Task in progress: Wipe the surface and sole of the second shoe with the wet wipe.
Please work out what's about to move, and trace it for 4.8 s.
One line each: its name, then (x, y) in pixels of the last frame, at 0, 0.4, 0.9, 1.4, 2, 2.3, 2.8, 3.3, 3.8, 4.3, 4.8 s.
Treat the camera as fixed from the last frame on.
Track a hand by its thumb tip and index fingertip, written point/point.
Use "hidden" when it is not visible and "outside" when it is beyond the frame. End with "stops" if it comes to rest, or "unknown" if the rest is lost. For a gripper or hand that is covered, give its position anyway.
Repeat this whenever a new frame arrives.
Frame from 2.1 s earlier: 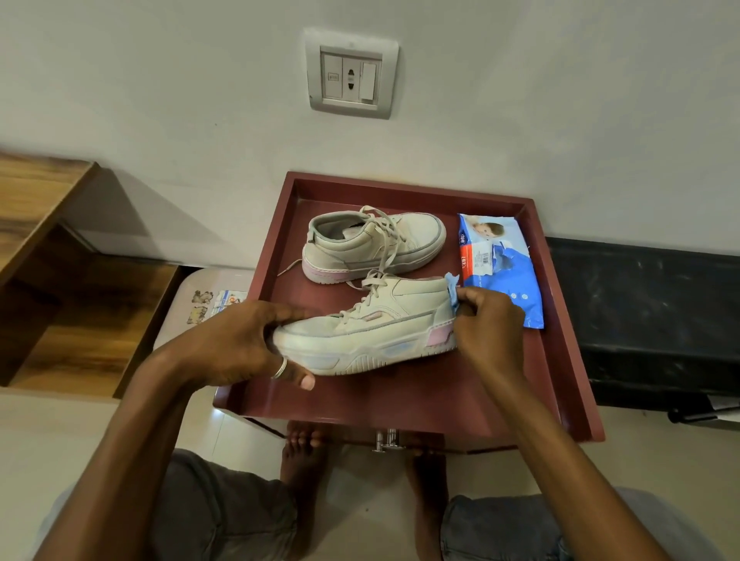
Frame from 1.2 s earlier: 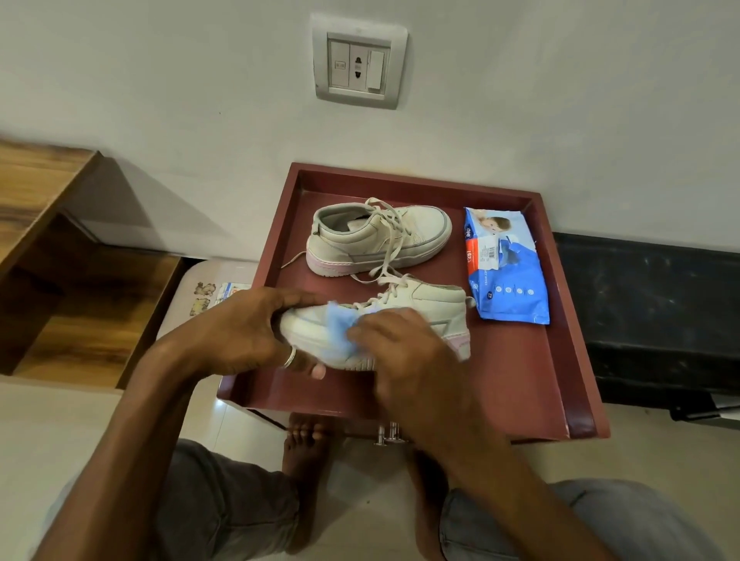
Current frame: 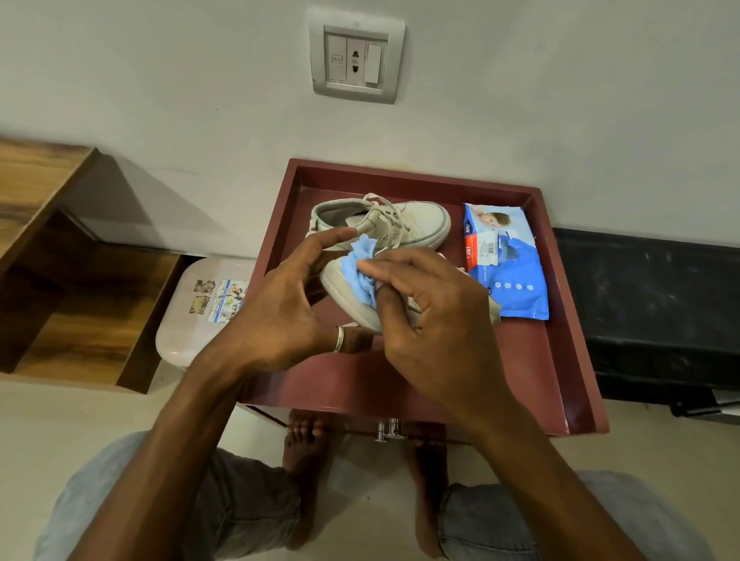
white sneaker with pink heel: (405, 298) (402, 301) (404, 301) (433, 314) (422, 305) (400, 302) (382, 309) (383, 314) (380, 321) (382, 325) (377, 307)
light blue wet wipe: (360, 270) (350, 262) (343, 267) (348, 282) (347, 285) (367, 273) (378, 297) (400, 308) (396, 315) (390, 322) (388, 310)
left hand: (373, 350)/(360, 233) (377, 349)/(359, 235) (365, 347)/(355, 232) (375, 353)/(360, 231) (363, 337)/(339, 212) (368, 338)/(337, 219) (355, 318)/(332, 238) (349, 320)/(347, 250) (345, 333)/(348, 263) (357, 350)/(354, 256) (353, 332)/(342, 236)
right hand: (385, 279)/(370, 257) (385, 269)/(364, 249) (372, 280)/(358, 264) (358, 284)/(350, 275) (377, 292)/(363, 282) (385, 283)/(374, 272) (398, 306)/(383, 294) (414, 316)/(398, 302) (414, 323)/(393, 316) (405, 327)/(393, 326) (405, 320)/(394, 313)

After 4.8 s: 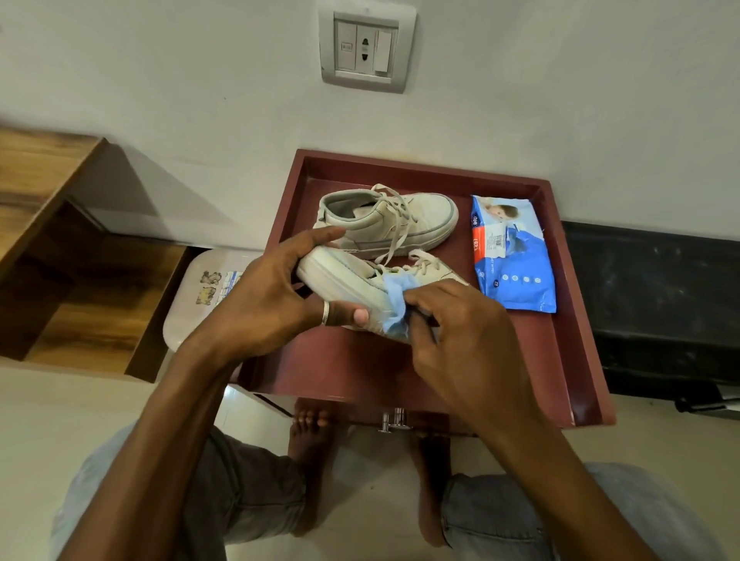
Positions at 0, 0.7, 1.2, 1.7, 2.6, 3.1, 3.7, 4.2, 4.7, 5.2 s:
white sneaker with pink heel: (387, 296) (407, 313) (406, 316) (406, 320) (401, 319) (398, 319) (404, 319) (403, 310) (406, 299) (422, 300)
light blue wet wipe: (398, 300) (364, 317) (385, 321) (378, 325) (469, 298) (454, 296) (409, 309) (422, 303) (443, 287) (352, 314)
left hand: (364, 320)/(353, 225) (363, 356)/(352, 312) (364, 368)/(353, 322) (368, 383)/(361, 323) (371, 372)/(366, 323) (372, 375)/(367, 323) (372, 377)/(366, 326) (373, 353)/(355, 316) (346, 329)/(361, 270) (356, 337)/(371, 291)
right hand: (414, 309)/(403, 302) (392, 333)/(372, 317) (411, 344)/(390, 323) (407, 350)/(383, 327) (475, 309)/(476, 301) (464, 310)/(457, 305) (430, 322)/(408, 301) (440, 327)/(423, 299) (462, 294)/(445, 282) (375, 317)/(360, 306)

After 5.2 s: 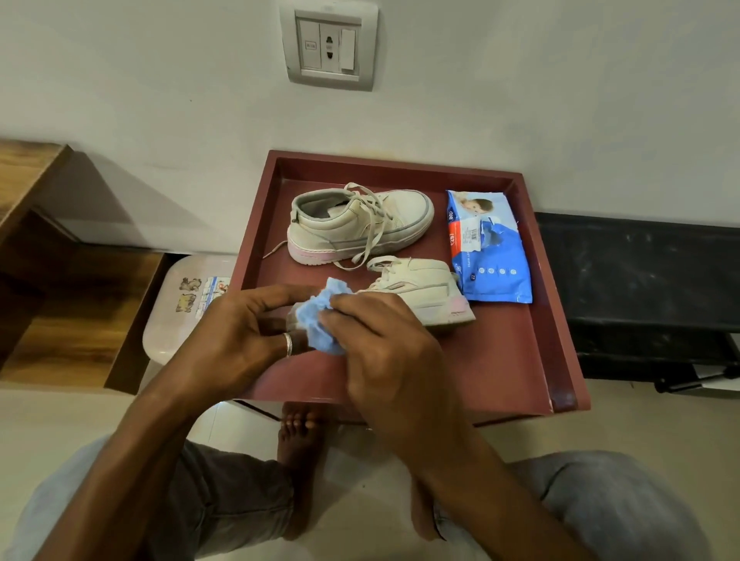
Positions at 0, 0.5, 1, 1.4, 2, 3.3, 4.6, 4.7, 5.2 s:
white sneaker with pink heel: (391, 298) (383, 299) (382, 301) (388, 300) (389, 300) (392, 306) (385, 309) (376, 312) (370, 328)
light blue wet wipe: (320, 316) (357, 311) (356, 312) (319, 314) (347, 318) (373, 312) (380, 316) (407, 319) (389, 331)
left hand: (326, 339)/(340, 292) (315, 351)/(327, 299) (319, 352)/(334, 301) (313, 343)/(337, 307) (321, 347)/(331, 300) (322, 342)/(338, 295) (315, 348)/(330, 309) (303, 348)/(320, 311) (301, 381)/(298, 341)
right hand: (343, 317)/(330, 307) (370, 326)/(353, 309) (377, 326)/(356, 302) (332, 337)/(314, 320) (363, 327)/(342, 315) (390, 314)/(372, 307) (400, 321)/(381, 324) (422, 321)/(404, 312) (394, 330)/(383, 334)

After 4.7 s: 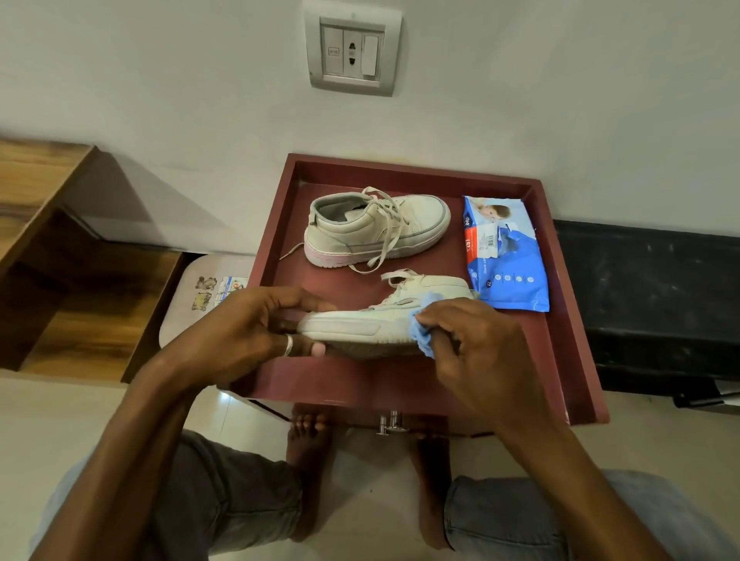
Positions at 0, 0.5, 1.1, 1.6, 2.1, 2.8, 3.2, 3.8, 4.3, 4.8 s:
white sneaker with pink heel: (393, 316) (386, 332) (388, 329) stops
light blue wet wipe: (424, 324) (406, 335) (414, 330) (398, 327) (441, 323) (434, 330) (431, 329) (401, 350) (431, 334) (408, 339)
left hand: (320, 350)/(338, 313) (317, 382)/(314, 343) (370, 365)/(360, 356) (365, 362)/(360, 351) (373, 358)/(359, 346) (371, 358)/(357, 348) (374, 364)/(355, 347) (364, 371)/(345, 348) (371, 365)/(354, 346) (372, 364)/(355, 347)
right hand: (439, 327)/(421, 317) (412, 335)/(399, 338) (436, 343)/(418, 326) (409, 355)/(392, 347) (450, 329)/(446, 331) (445, 336)/(435, 328) (445, 335)/(433, 331) (418, 355)/(404, 338) (442, 335)/(430, 328) (422, 347)/(409, 331)

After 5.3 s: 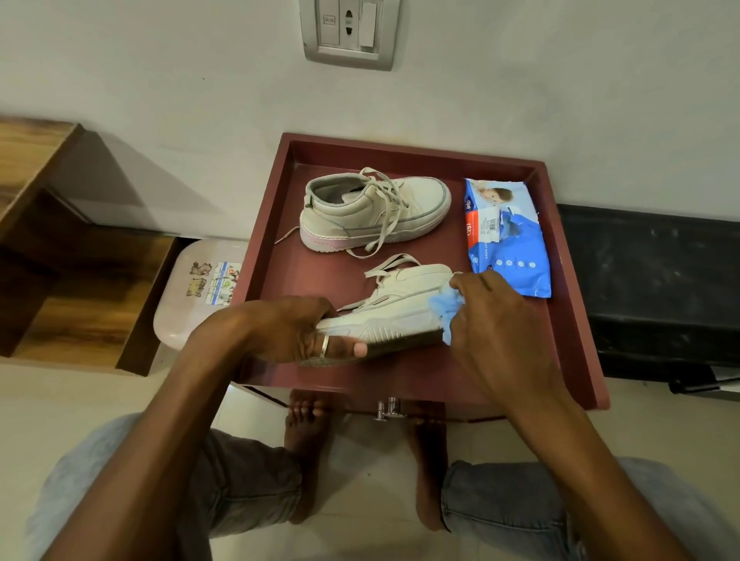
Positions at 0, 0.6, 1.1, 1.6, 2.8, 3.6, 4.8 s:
white sneaker with pink heel: (385, 311) (386, 312) (385, 311) (387, 310) (407, 276) (408, 300) (401, 271)
light blue wet wipe: (446, 309) (451, 307) (435, 309) (469, 304) (490, 260) (428, 272) (362, 335)
left hand: (367, 349)/(349, 334) (366, 351)/(349, 335) (366, 349)/(350, 333) (408, 330)/(380, 313) (397, 353)/(386, 228) (437, 357)/(412, 236) (409, 310)/(380, 214)
right hand: (456, 316)/(456, 296) (460, 320)/(454, 308) (441, 319)/(427, 308) (481, 302)/(468, 289) (504, 257)/(502, 226) (460, 272)/(450, 243) (409, 325)/(372, 314)

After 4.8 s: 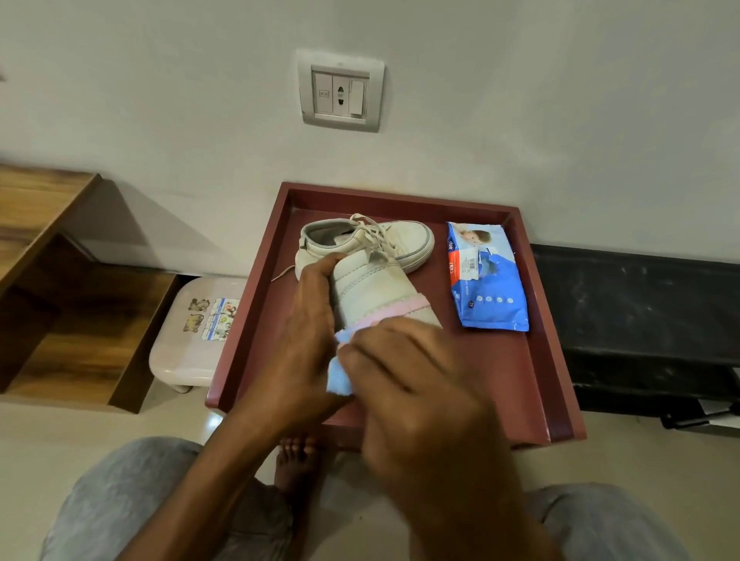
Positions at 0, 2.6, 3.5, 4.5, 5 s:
white sneaker with pink heel: (379, 307) (394, 335) (395, 341) (402, 346) (389, 357)
light blue wet wipe: (342, 362) (429, 315) (440, 315) (459, 322) (410, 311)
left hand: (387, 341)/(362, 258) (406, 386)/(391, 286) (406, 391)/(397, 290) (406, 398)/(406, 294) (406, 402)/(405, 293)
right hand: (381, 353)/(351, 344) (441, 328)/(445, 305) (444, 320)/(434, 297) (458, 320)/(453, 307) (435, 329)/(432, 298)

